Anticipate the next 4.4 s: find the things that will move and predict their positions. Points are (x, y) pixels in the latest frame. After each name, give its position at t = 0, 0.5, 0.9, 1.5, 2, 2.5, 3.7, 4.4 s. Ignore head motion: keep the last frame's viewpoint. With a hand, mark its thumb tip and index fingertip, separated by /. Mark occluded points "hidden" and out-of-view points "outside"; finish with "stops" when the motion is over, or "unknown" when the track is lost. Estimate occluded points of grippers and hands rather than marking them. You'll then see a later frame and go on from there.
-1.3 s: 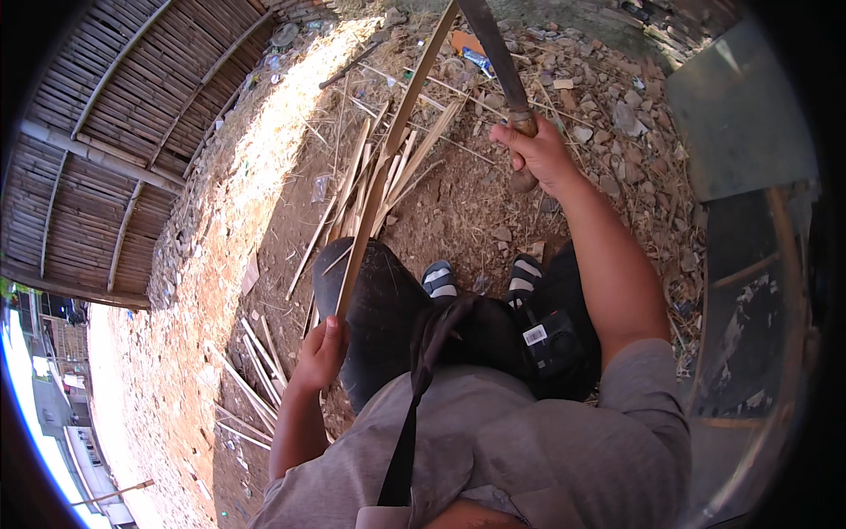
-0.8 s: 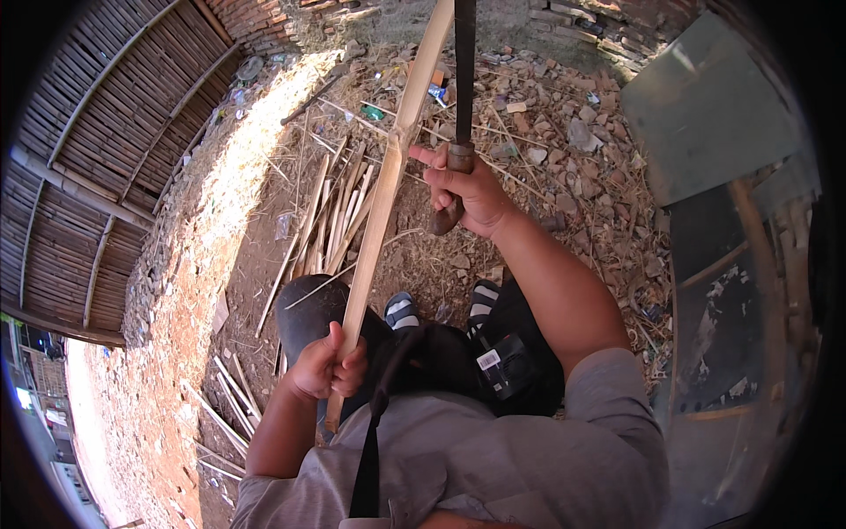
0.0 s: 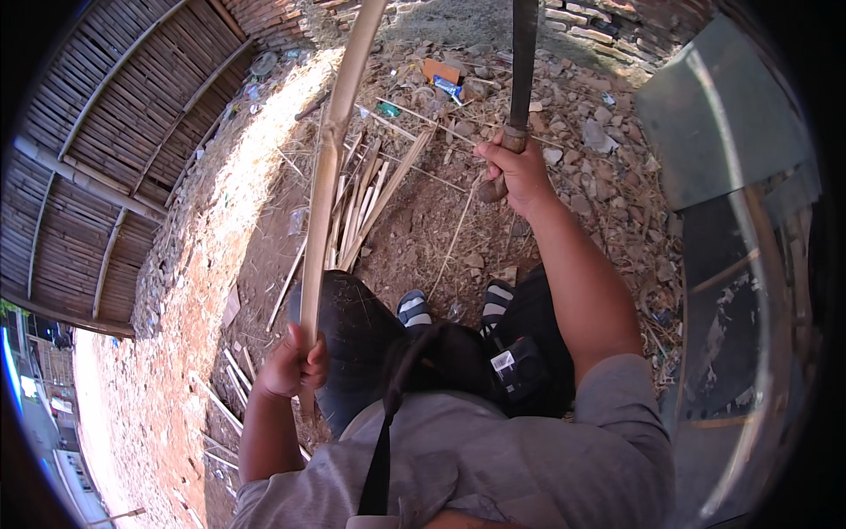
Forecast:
machete with wooden handle: (521, 77) (450, 98) (376, 240) (373, 248) (375, 249) (372, 234) (378, 222) (378, 210)
long flat bamboo strip: (326, 165) (339, 200) (379, 236) (370, 239) (371, 240) (377, 240) (385, 236) (370, 237)
left hand: (285, 320)/(309, 358) (282, 366)/(287, 387) (310, 377)/(306, 394) (311, 378)/(311, 396) (313, 379)/(311, 396) (311, 378)/(310, 393) (302, 383)/(302, 398) (292, 392)/(292, 406)
right hand: (482, 146)/(495, 144) (480, 161)/(497, 150) (440, 240)/(434, 222) (442, 245)/(439, 227) (441, 248)/(439, 230) (439, 240)/(436, 227) (451, 227)/(449, 220) (451, 230)/(449, 220)

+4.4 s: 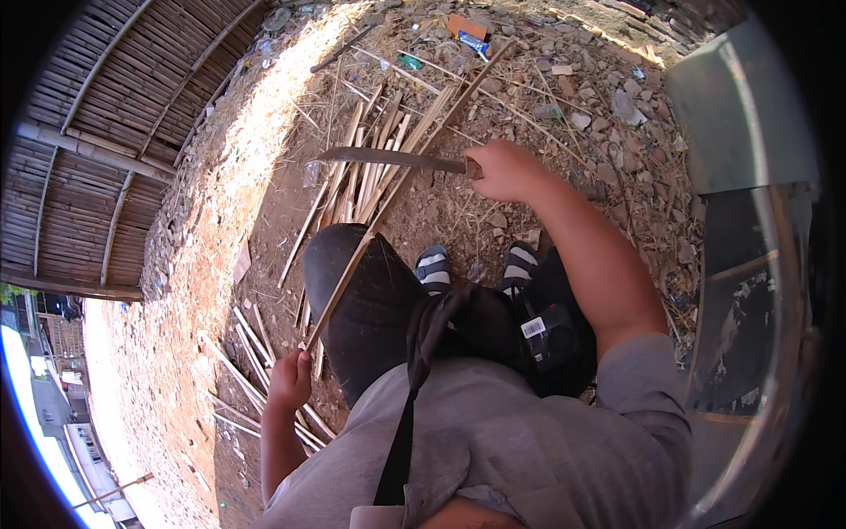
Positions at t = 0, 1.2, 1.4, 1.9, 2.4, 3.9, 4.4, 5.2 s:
machete with wooden handle: (407, 160) (424, 158) (524, 98) (400, 174) (399, 177) (428, 134) (488, 97) (422, 150)
long flat bamboo strip: (395, 189) (404, 206) (406, 207) (403, 192) (399, 194) (397, 206) (389, 205) (403, 193)
left hand: (305, 351)/(303, 366) (292, 359)/(288, 372) (290, 366)/(285, 379) (294, 354)/(297, 363) (301, 353)/(299, 365) (289, 366)/(285, 376) (287, 366)/(283, 377) (302, 355)/(305, 375)
right hand: (484, 186)/(482, 176) (492, 179)/(494, 164) (533, 136)/(542, 127) (464, 200)/(470, 179) (473, 191)/(470, 176) (499, 165)/(495, 151) (518, 140)/(522, 121) (494, 170)/(488, 155)

